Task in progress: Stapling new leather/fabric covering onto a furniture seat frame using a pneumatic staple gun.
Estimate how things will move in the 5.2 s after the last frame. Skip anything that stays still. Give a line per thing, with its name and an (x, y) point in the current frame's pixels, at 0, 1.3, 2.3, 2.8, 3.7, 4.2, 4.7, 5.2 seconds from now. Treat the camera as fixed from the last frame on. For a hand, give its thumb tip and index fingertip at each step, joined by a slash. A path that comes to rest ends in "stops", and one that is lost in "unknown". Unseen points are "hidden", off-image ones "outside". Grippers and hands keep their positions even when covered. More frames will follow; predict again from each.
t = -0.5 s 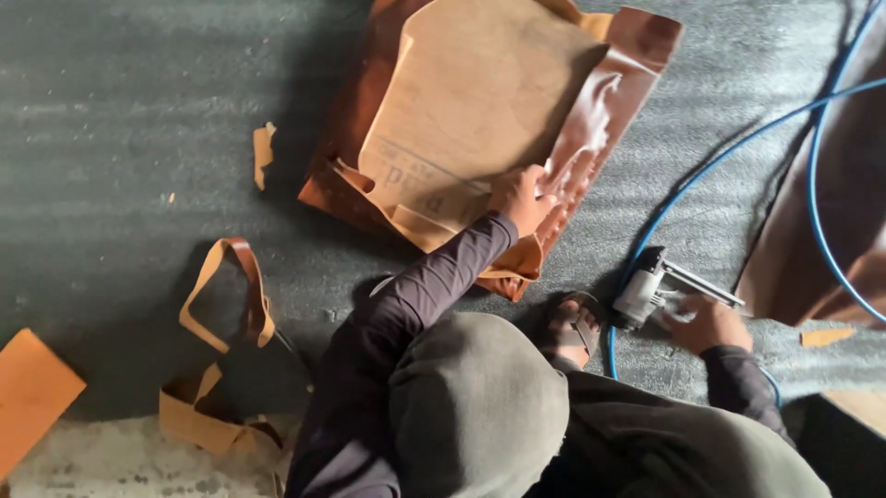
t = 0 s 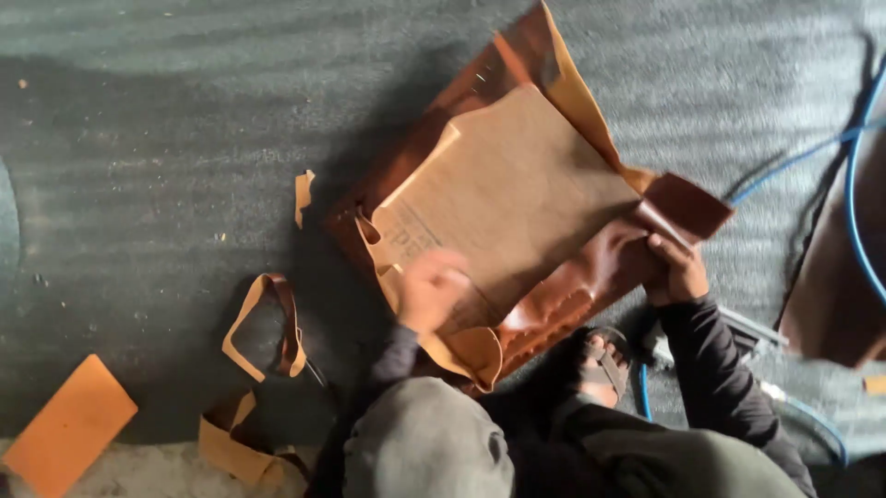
seat panel covered in brown leather: (512, 221) (643, 225) outside hidden outside outside outside outside
left hand: (459, 278)/(460, 267) (555, 274)/(524, 300) outside unknown
right hand: (653, 240)/(647, 217) outside outside unknown

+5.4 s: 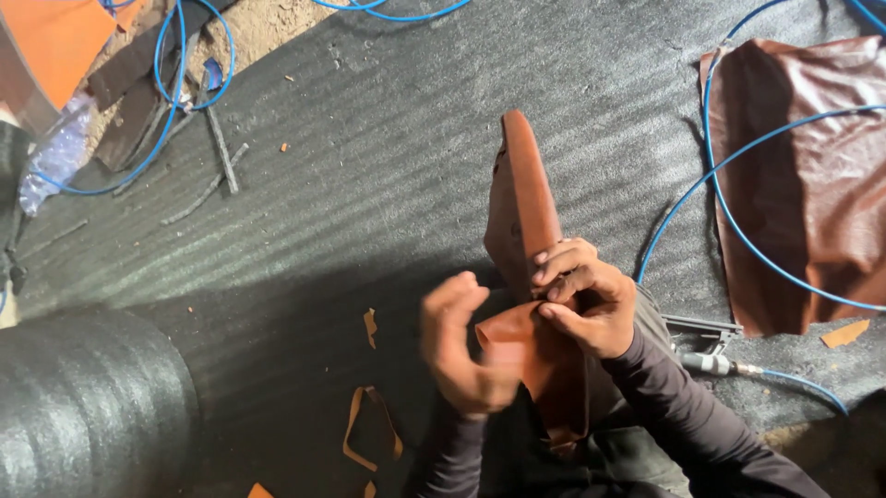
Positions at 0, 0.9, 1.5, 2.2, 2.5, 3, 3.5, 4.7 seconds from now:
seat panel covered in brown leather: (537, 279) (525, 286) (531, 284) (549, 274) (565, 273) (598, 276) (608, 272) (673, 223)
left hand: (483, 317)/(476, 279) (495, 281)/(499, 283) (475, 254)/(480, 263) (486, 243)/(486, 268) (504, 230)/(504, 263) (570, 286)/(551, 253) (609, 290)/(584, 267) (672, 180)/(678, 190)
right hand: (540, 304)/(556, 299) (544, 331)/(503, 285) (514, 292)/(509, 268) (521, 292)/(516, 256) (546, 308)/(534, 262) (577, 296)/(566, 254) (601, 317)/(596, 275) unknown

